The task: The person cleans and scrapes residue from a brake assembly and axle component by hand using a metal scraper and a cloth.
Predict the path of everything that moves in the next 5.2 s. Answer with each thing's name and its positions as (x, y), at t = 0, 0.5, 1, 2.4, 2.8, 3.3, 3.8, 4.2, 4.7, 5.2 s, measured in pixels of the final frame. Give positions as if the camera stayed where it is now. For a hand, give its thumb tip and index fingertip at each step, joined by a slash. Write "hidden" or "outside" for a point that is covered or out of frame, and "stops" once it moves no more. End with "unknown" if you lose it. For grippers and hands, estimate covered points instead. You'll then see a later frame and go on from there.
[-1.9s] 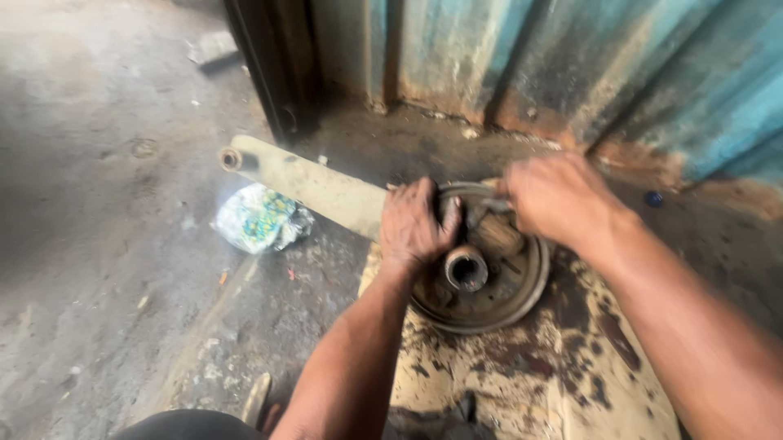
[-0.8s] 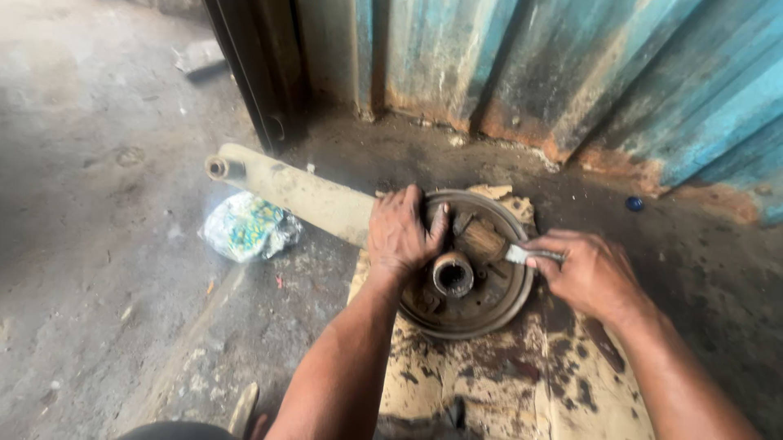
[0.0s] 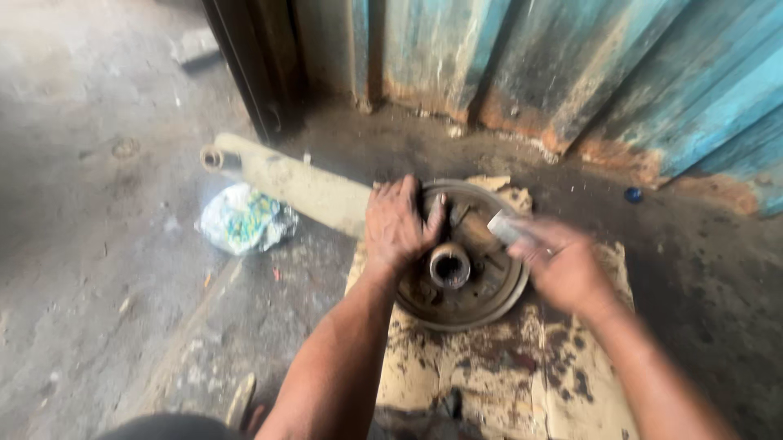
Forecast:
flat metal scraper blade: (514, 233) (518, 237) (507, 247) (509, 193) (500, 213) (518, 174) (513, 187) (522, 201) (522, 203) (509, 211)
left hand: (442, 205)/(417, 194) (443, 202)/(417, 197) (450, 204)/(417, 198) (451, 201)/(418, 192) (445, 195)/(416, 193) (455, 194)/(433, 190) (455, 189)/(431, 177) (455, 193)/(436, 182) (454, 196)/(435, 182) (450, 197)/(433, 183)
right hand: (528, 242)/(527, 216) (524, 249)/(520, 220) (490, 252)/(495, 234) (510, 223)/(491, 211) (517, 209)/(498, 199) (548, 185)/(505, 197) (506, 233)/(491, 197) (506, 218)/(470, 204) (540, 232)/(495, 227) (529, 209)/(492, 219)

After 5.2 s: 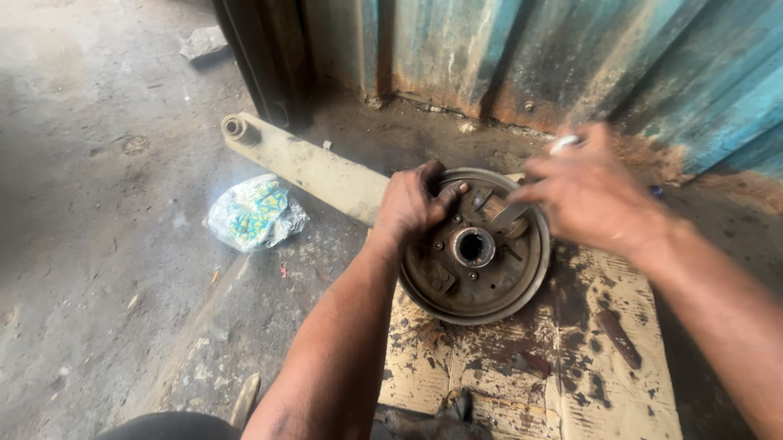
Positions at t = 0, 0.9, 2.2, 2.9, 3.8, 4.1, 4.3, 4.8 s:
flat metal scraper blade: (524, 202) (529, 183) (521, 208) (516, 198) (526, 181) (512, 186) (511, 185) (520, 192)
right hand: (544, 199)/(506, 210) (553, 181)/(516, 197) (538, 205)/(522, 203) (528, 205)/(510, 202) (517, 195)/(507, 190) (510, 200)/(498, 195) (502, 199)/(492, 193) (509, 204)/(497, 201)

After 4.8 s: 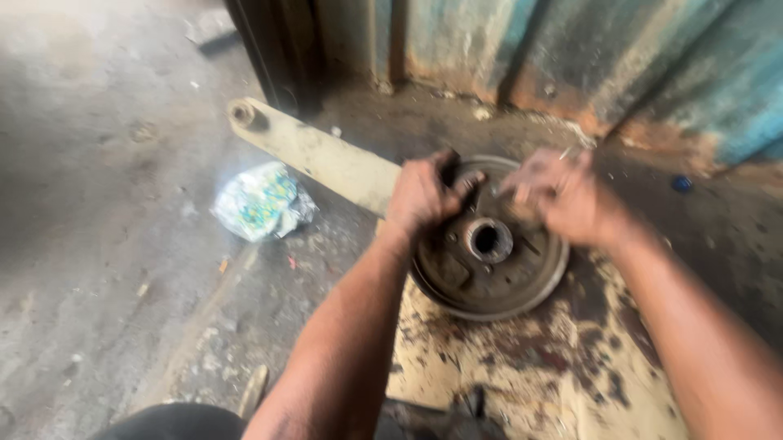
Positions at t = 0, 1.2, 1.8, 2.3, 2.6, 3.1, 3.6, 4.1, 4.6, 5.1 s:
brake backing plate with beige axle arm: (470, 230) (460, 230) (462, 230) (463, 228) (461, 226) (462, 222) (455, 227) (452, 220) (457, 226) (455, 231)
flat metal scraper blade: (532, 177) (569, 235) (527, 256) (522, 251) (506, 245) (509, 240) (516, 240) (584, 288) (558, 312) (558, 312)
left hand: (480, 174)/(455, 158) (465, 178)/(442, 160) (457, 181)/(437, 152) (458, 184)/(438, 154) (457, 181)/(436, 151) (458, 179)/(435, 150) (453, 182)/(431, 152) (450, 179)/(427, 146) (458, 200)/(500, 169) (483, 182)/(505, 180)
right hand: (520, 190)/(507, 187) (567, 219)/(578, 184) (518, 224)/(539, 194) (526, 227)/(550, 204) (505, 206)/(524, 193) (514, 208)/(531, 197) (507, 202)/(519, 191) (551, 258)/(557, 233) (515, 245)/(525, 205) (510, 240)/(528, 209)

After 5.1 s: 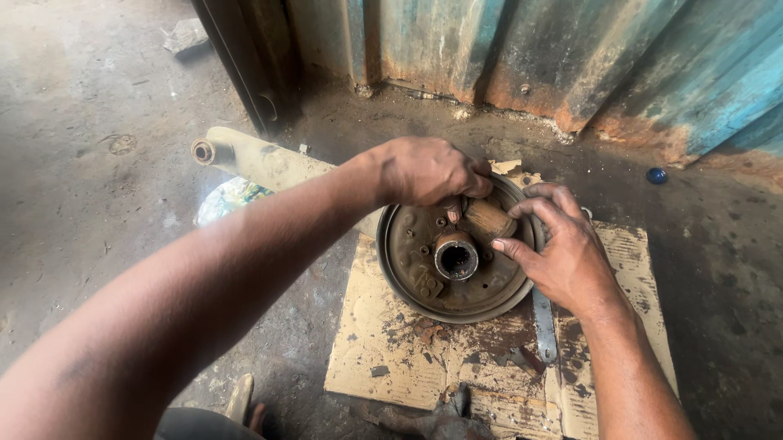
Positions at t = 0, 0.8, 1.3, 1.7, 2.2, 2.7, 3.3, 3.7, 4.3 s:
left hand: (468, 191)/(491, 187) (454, 207)/(463, 187) (457, 204)/(460, 191) (463, 199)/(450, 196) (459, 199)/(450, 195) (454, 203)/(450, 199) (453, 204)/(447, 190) (446, 208)/(447, 168) (443, 212)/(474, 180)

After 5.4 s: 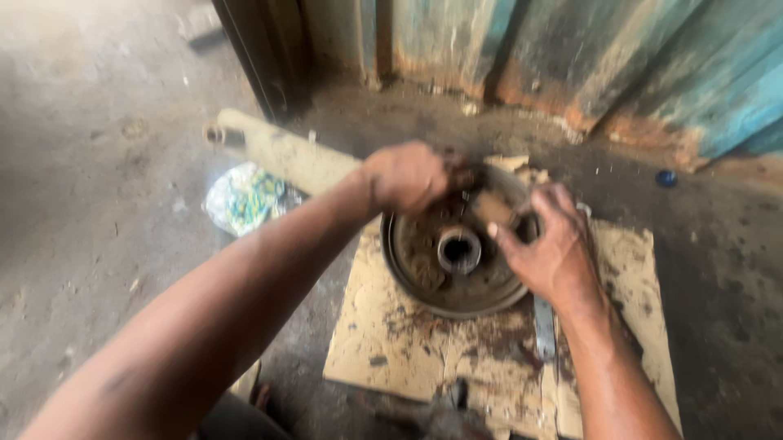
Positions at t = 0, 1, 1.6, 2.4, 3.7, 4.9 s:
left hand: (437, 195)/(435, 191) (453, 206)/(471, 163) (450, 192)/(456, 187) (334, 102)/(334, 106) (452, 189)/(452, 189) (480, 188)/(483, 162)
right hand: (494, 233)/(519, 214) (488, 233)/(515, 216) (490, 230)/(518, 214) (496, 232)/(521, 212) (494, 235)/(519, 212) (564, 265)/(585, 250)

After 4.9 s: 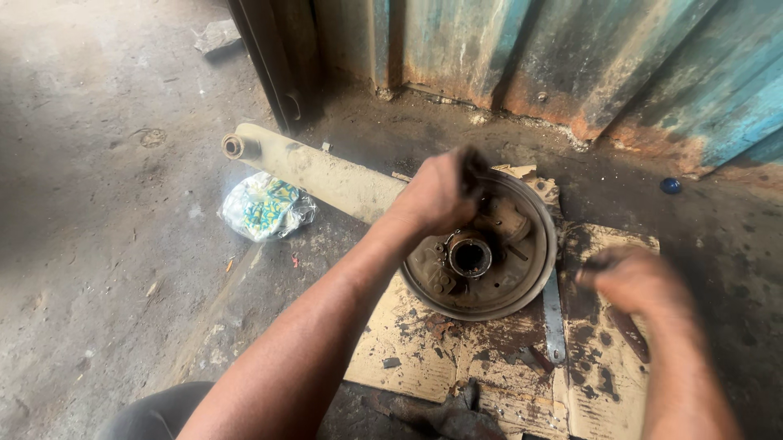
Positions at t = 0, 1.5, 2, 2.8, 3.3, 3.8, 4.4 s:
flat metal scraper blade: (553, 312) (568, 201) (535, 177) (567, 196) (564, 203) (562, 203) (571, 175)
left hand: (491, 194)/(493, 168) (474, 260)/(435, 156) (478, 249)/(432, 159) stops
right hand: (572, 270)/(592, 256) (576, 201)/(568, 178) (519, 186)/(522, 186) (511, 188)/(522, 188) (509, 194)/(520, 192) (507, 194)/(517, 195) (511, 183)/(521, 181)

